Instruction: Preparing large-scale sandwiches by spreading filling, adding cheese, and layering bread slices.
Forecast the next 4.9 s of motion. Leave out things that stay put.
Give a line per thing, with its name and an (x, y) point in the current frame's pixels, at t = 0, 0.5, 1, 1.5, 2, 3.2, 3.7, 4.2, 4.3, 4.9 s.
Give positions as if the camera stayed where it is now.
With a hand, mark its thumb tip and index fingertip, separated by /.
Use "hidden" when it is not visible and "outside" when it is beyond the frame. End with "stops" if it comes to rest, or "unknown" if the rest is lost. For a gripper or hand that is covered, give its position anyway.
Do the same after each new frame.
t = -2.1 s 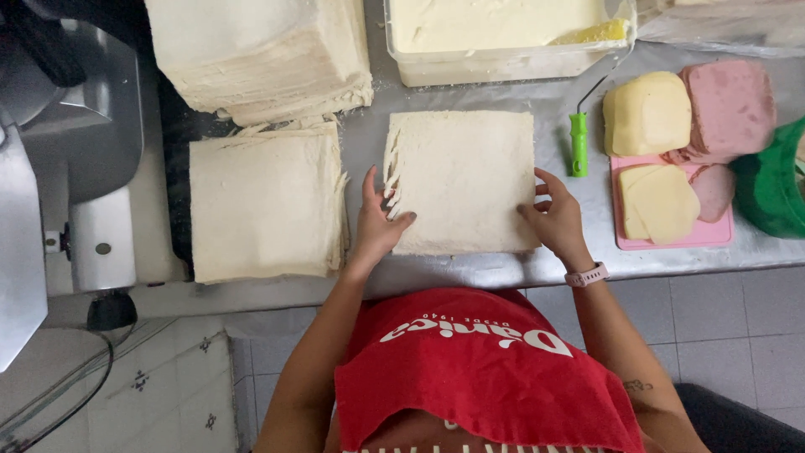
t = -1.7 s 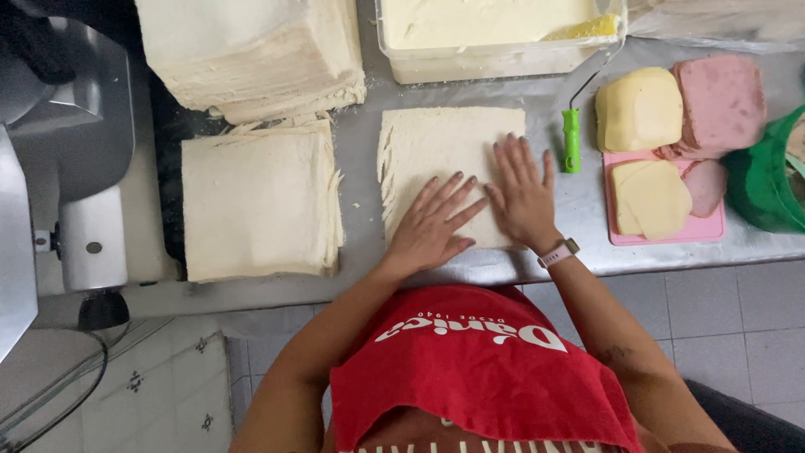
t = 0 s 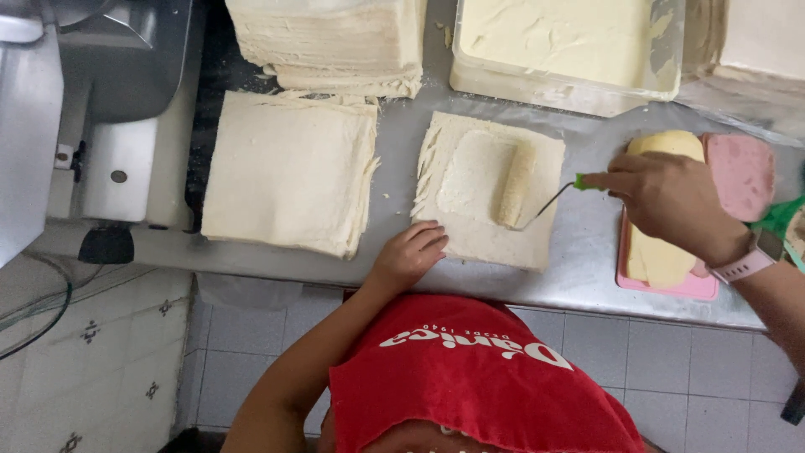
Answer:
small roller with green handle: (550, 201) (530, 171) (511, 230) (475, 201) (435, 234) (449, 128) (525, 200) (584, 13) (555, 16) outside
left hand: (445, 250)/(445, 239) (442, 250)/(444, 241) (441, 253)/(444, 239) (420, 248)/(414, 247) (395, 243)/(394, 240) (403, 240)/(412, 240) (404, 241)/(411, 241) (321, 237)/(292, 212) (328, 241)/(299, 213) (240, 222)/(201, 205)
right hand: (618, 181)/(584, 181) (598, 171)/(569, 163) (562, 225)/(571, 235) (511, 232)/(525, 246) (463, 266)/(480, 279) (498, 126)/(502, 144) (591, 220)/(587, 229) (647, 35)/(654, 37) (612, 40)/(611, 35) (652, 35)/(642, 24)

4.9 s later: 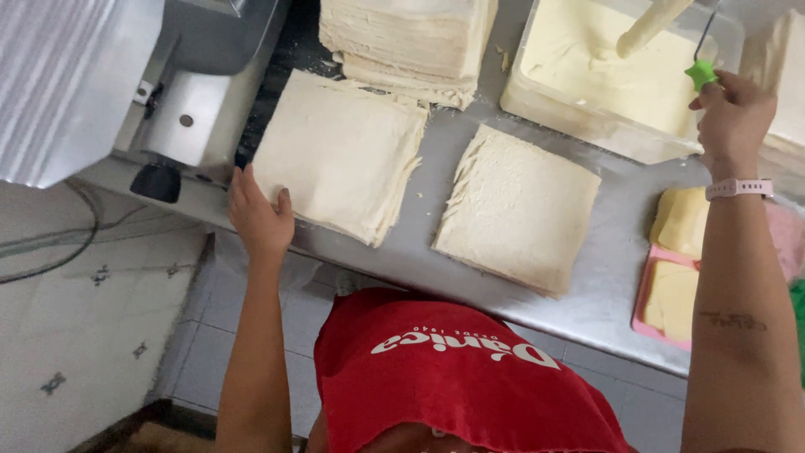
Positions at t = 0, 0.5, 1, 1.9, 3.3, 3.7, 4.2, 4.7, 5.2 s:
small roller with green handle: (701, 42) (372, 160) (338, 137) (292, 191) (215, 180) (254, 171) (312, 200) (698, 120) (664, 180)
left hand: (283, 191)/(252, 167) (264, 185)/(244, 154) (253, 190)/(252, 166) (260, 195)/(258, 173) (212, 211)/(211, 207) (228, 212)/(225, 200) (243, 212)/(239, 190) (274, 202)/(279, 182) (470, 241)/(482, 225)
right hand: (706, 90)/(697, 79) (421, 165)/(406, 147) (369, 112)/(348, 112) (301, 166)/(323, 177) (240, 193)/(257, 209) (282, 184)/(295, 200) (355, 214)/(354, 223) (679, 134)/(715, 118) (696, 290)/(702, 281)

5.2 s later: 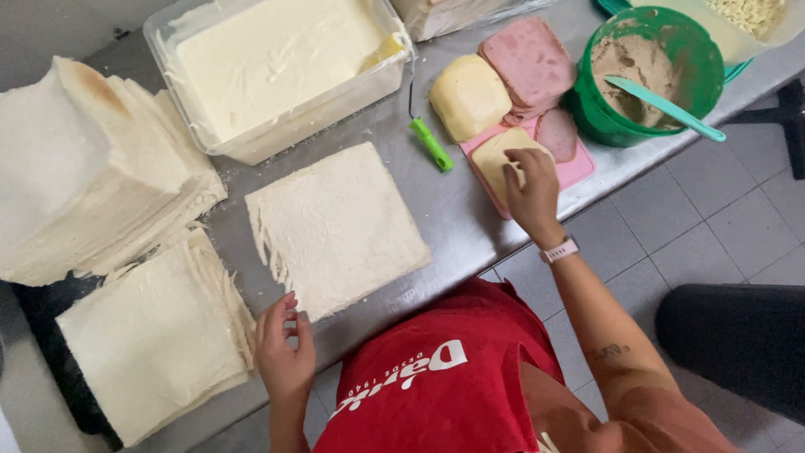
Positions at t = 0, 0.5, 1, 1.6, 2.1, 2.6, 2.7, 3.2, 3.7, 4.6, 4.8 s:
thin yellow cheese slice: (511, 161) (518, 162) (499, 182) (377, 244) stops
thin yellow cheese slice: (470, 96) (470, 96) (470, 96) (470, 96) (470, 96) (470, 96) (470, 96) (481, 89) (387, 145) (319, 281) (319, 281)
left hand: (299, 318)/(296, 296) (348, 285)/(346, 265) (338, 271)/(327, 249) (376, 263)/(363, 226) (379, 268)/(384, 245) (336, 283)/(338, 259) (331, 287)/(332, 263) (305, 288)/(306, 265) (234, 325)/(229, 304) (344, 308)/(339, 286) (342, 307)/(339, 286)
right hand: (507, 165)/(504, 154) (541, 154)/(546, 138) (508, 172)/(505, 158) (401, 242)/(389, 206) (498, 176)/(504, 165) (466, 108)/(470, 84) (469, 105)/(469, 84) (501, 62)/(498, 67) (385, 127)/(384, 133) (360, 219)/(355, 205) (452, 148)/(444, 123)

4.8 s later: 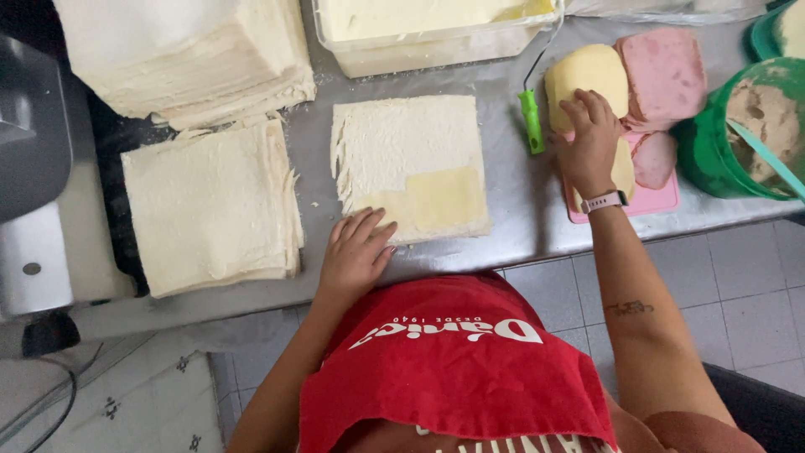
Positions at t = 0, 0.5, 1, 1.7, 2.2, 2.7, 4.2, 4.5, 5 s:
thin yellow cheese slice: (589, 81) (589, 81) (642, 64) (444, 139) (438, 132) stops
thin yellow cheese slice: hidden hidden (588, 87) (588, 87) (588, 87) (613, 67) (364, 145) stops
left hand: (390, 247)/(393, 227) (374, 228)/(378, 205) (343, 222)/(349, 203) (423, 155)/(419, 115) (440, 170)/(447, 150) (373, 180)/(383, 160) (399, 146)/(391, 117) (396, 150)/(385, 120) (159, 282)/(129, 279)
right hand: (551, 134)/(558, 106) (559, 124)/(567, 111) (686, 64)/(702, 47) (469, 134)/(460, 120) (568, 128)/(572, 96) (642, 63)/(643, 61) (416, 148)/(401, 125) (415, 150)/(403, 126) (204, 165)/(182, 156)

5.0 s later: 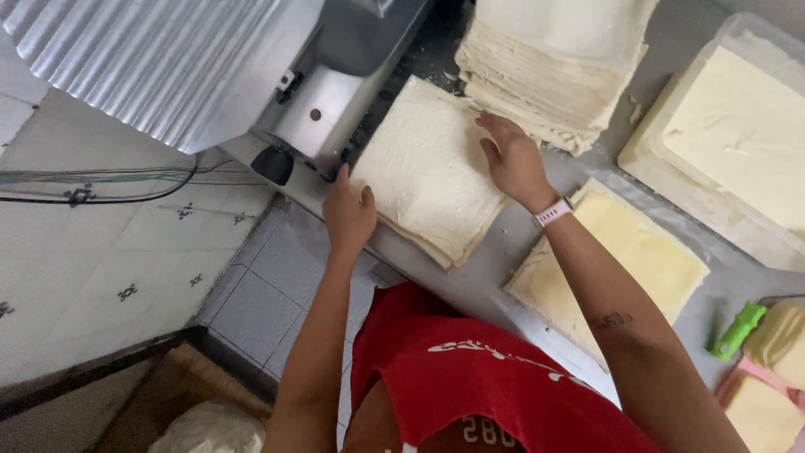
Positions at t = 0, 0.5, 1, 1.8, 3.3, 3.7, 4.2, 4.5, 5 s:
small roller with green handle: (762, 302) (762, 302) (762, 302) (762, 302) (776, 297) outside outside (645, 282) (612, 262)
large square crustless bread slice: (428, 169) (434, 177) (440, 170) (738, 205) (610, 283) stops
left hand: (367, 191)/(349, 168) (367, 182)/(356, 164) (365, 198)/(354, 177) (663, 154)/(685, 145) (633, 320)/(658, 282) (641, 305)/(669, 270) (594, 302)/(614, 274) (532, 298)/(547, 298) (533, 300)/(539, 296)
right hand: (486, 143)/(478, 124) (421, 97)/(420, 73) (477, 114)/(470, 110) outside (717, 354)/(750, 341) (796, 315)/outside outside (737, 336)/(733, 310) (710, 298)/(687, 277)

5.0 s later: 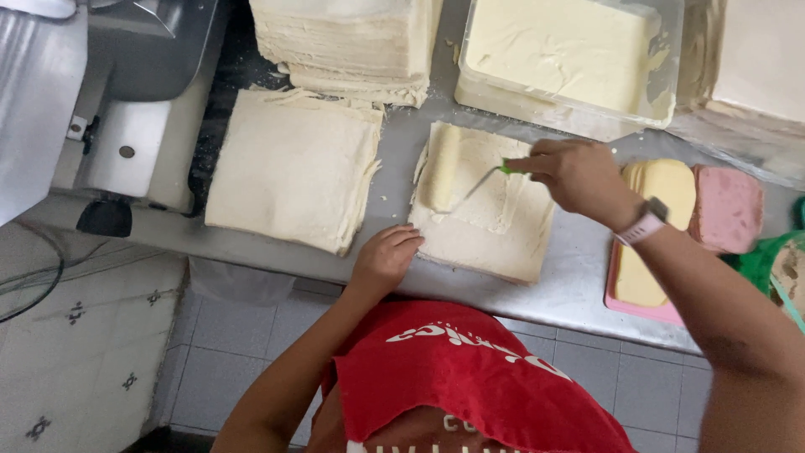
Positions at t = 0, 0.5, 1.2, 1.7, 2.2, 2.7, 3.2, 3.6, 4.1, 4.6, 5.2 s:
small roller with green handle: (475, 186) (513, 231) (441, 179) (463, 166) (576, 32) (627, 32) (545, 6) outside outside outside outside
left hand: (417, 247)/(422, 241) (413, 246)/(420, 242) (383, 233)/(392, 220) (248, 211)/(205, 196) (224, 207)/(206, 186) (239, 176)/(228, 149) (245, 136)/(236, 108) (276, 29)/(266, 4) (276, 29)/(266, 6) (276, 34)/(268, 13) (275, 37)/(267, 16)
right hand: (539, 178)/(517, 169) (585, 253)/(576, 259) (489, 200)/(498, 213) (479, 163)/(511, 163) (593, 71)/(606, 62) (631, 87)/(629, 69) (562, 49)/(566, 9) outside outside outside outside

